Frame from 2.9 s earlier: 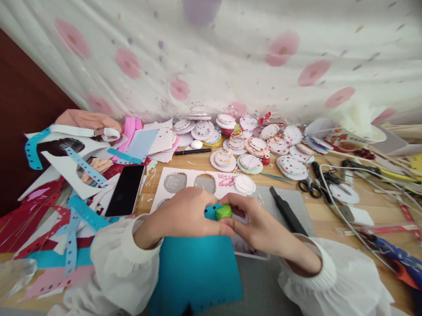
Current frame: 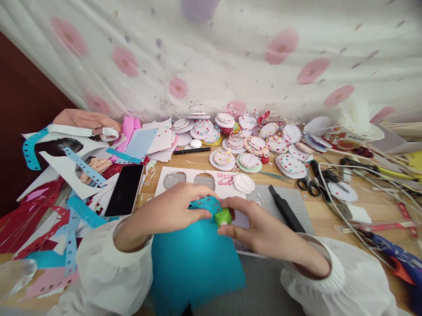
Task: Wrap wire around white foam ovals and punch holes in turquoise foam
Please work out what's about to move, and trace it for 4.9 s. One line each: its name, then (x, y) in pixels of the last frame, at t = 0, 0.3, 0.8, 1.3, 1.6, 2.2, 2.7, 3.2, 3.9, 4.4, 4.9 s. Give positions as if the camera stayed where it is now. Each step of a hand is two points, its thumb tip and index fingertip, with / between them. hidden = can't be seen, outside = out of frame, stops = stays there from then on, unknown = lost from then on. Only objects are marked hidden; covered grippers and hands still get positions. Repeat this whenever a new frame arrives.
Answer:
turquoise foam sheet: (195, 258) (199, 257) (186, 283) (195, 283) (219, 291) (226, 312) outside (245, 315) (239, 302) (246, 300) (242, 294)
small green hole punch: (223, 217) (226, 216) (235, 222) (254, 242) (257, 240) (212, 243) (216, 237) (217, 239) (221, 244) (221, 241) (218, 235)
left hand: (211, 214)/(221, 204) (214, 212)/(218, 205) (188, 226)/(190, 220) (157, 241)/(158, 225) (163, 240)/(157, 223) (213, 227)/(217, 227) (217, 217)/(222, 241) (233, 250)/(219, 250) (239, 256)/(226, 247) (239, 261)/(226, 226) (233, 256)/(224, 223)
right hand: (218, 229)/(217, 211) (217, 230)/(215, 214) (230, 231)/(224, 228) (254, 256)/(240, 236) (248, 258)/(248, 242) (238, 256)/(232, 242) (248, 256)/(242, 235) (239, 248)/(234, 228) (246, 246)/(245, 247) (245, 245)/(241, 249) (236, 236)/(234, 244)

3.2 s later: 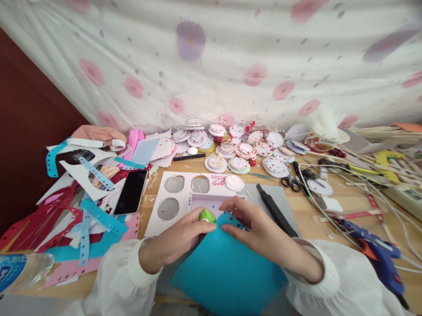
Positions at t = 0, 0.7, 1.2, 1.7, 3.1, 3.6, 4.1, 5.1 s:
turquoise foam sheet: (228, 270) (224, 264) (230, 263) (228, 262) (226, 255) (224, 255) (222, 254) (227, 252)
left hand: (218, 223)/(208, 226) (223, 228)/(215, 226) (225, 235)/(217, 214) (220, 231)/(214, 210) (220, 218)/(215, 211) (218, 220)/(216, 211) (221, 216)/(219, 209) (219, 223)/(216, 211)
right hand: (224, 225)/(221, 211) (230, 224)/(231, 227) (230, 224)/(228, 229) (224, 220)/(223, 227) (224, 220)/(221, 219) (212, 226)/(206, 210) (213, 223)/(206, 206) (225, 211)/(227, 221)

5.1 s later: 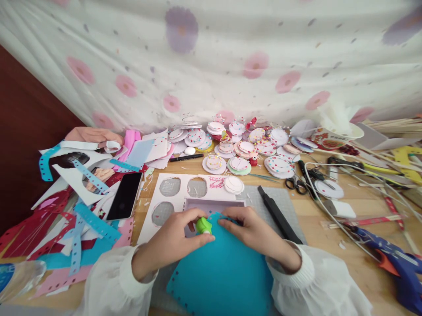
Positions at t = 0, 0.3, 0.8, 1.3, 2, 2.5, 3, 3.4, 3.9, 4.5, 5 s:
turquoise foam sheet: (221, 268) (220, 268) (218, 270) (216, 269) (216, 276) (218, 274) (224, 271) stops
small green hole punch: (204, 226) (205, 224) (205, 225) (206, 225) (205, 225) (204, 225) (198, 218) (202, 226) (202, 226) (203, 226) (205, 224)
left hand: (212, 235)/(210, 220) (214, 234)/(210, 218) (215, 235)/(211, 226) (215, 232)/(208, 231) (211, 233)/(214, 224) (213, 235)/(214, 221) (204, 226)/(207, 213) (211, 238)/(211, 219) (213, 237)/(210, 221) (213, 233)/(208, 225) (214, 234)/(213, 226)
right hand: (220, 220)/(222, 231) (220, 219)/(217, 226) (220, 221)/(216, 227) (219, 220)/(219, 228) (203, 243)/(196, 223) (212, 242)/(207, 219) (224, 221)/(225, 227) (224, 221)/(226, 228) (223, 223)/(227, 230) (222, 223)/(221, 224) (216, 235)/(212, 219)

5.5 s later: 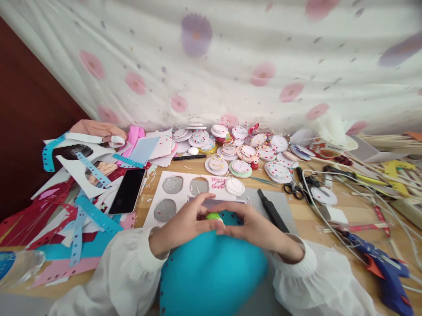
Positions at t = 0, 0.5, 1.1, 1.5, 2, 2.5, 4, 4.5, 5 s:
turquoise foam sheet: (212, 266) (218, 264) (211, 252) (211, 244) (210, 248) (211, 256) (209, 274) (212, 267) (206, 269)
small green hole punch: (214, 218) (254, 212) (220, 201) (216, 207) (214, 208) (212, 219) (211, 222) (214, 221) (217, 224)
left hand: (224, 223)/(217, 196) (189, 222)/(187, 222) (202, 210)/(194, 221) (203, 211)/(194, 220) (202, 211)/(196, 221) (202, 214)/(195, 223) (218, 251)/(206, 218) (221, 243)/(203, 224) (206, 224)/(198, 228)
right hand: (217, 233)/(209, 212) (255, 217)/(255, 200) (217, 214)/(219, 197) (212, 218)/(217, 204) (210, 220)/(215, 206) (208, 235)/(211, 222) (211, 234)/(205, 224) (217, 230)/(207, 224) (213, 240)/(213, 228)

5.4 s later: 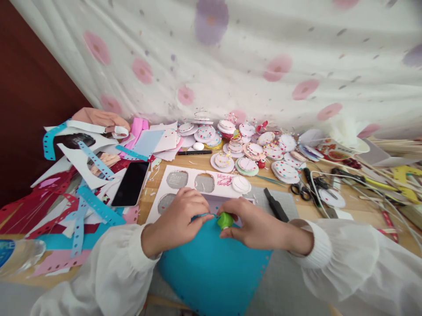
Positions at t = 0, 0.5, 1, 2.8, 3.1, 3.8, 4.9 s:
small green hole punch: (225, 221) (221, 222) (220, 223) (232, 216) (234, 223) (230, 218) (228, 225)
left hand: (214, 216)/(210, 222) (232, 249)/(212, 221) (227, 245)/(209, 227) (212, 225)/(197, 235) (213, 225)/(202, 235) (208, 224)/(192, 232) (209, 222)/(200, 233)
right hand: (221, 233)/(220, 222) (223, 234)/(219, 225) (224, 233)/(213, 226) (230, 234)/(219, 212) (233, 240)/(222, 218) (226, 235)/(220, 216) (227, 243)/(221, 228)

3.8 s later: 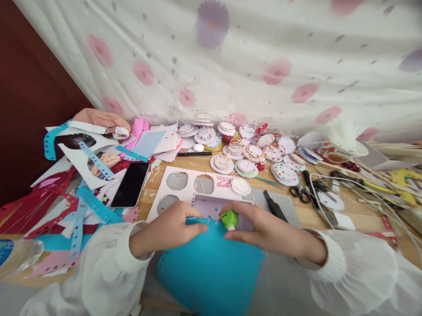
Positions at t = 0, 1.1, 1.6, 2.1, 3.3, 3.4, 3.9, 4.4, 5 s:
small green hole punch: (229, 219) (227, 227) (223, 225) (222, 224) (229, 221) (229, 221) (228, 218) (226, 219) (225, 221)
right hand: (225, 237)/(219, 218) (226, 245)/(220, 230) (221, 244)/(218, 227) (219, 238)/(217, 226) unknown

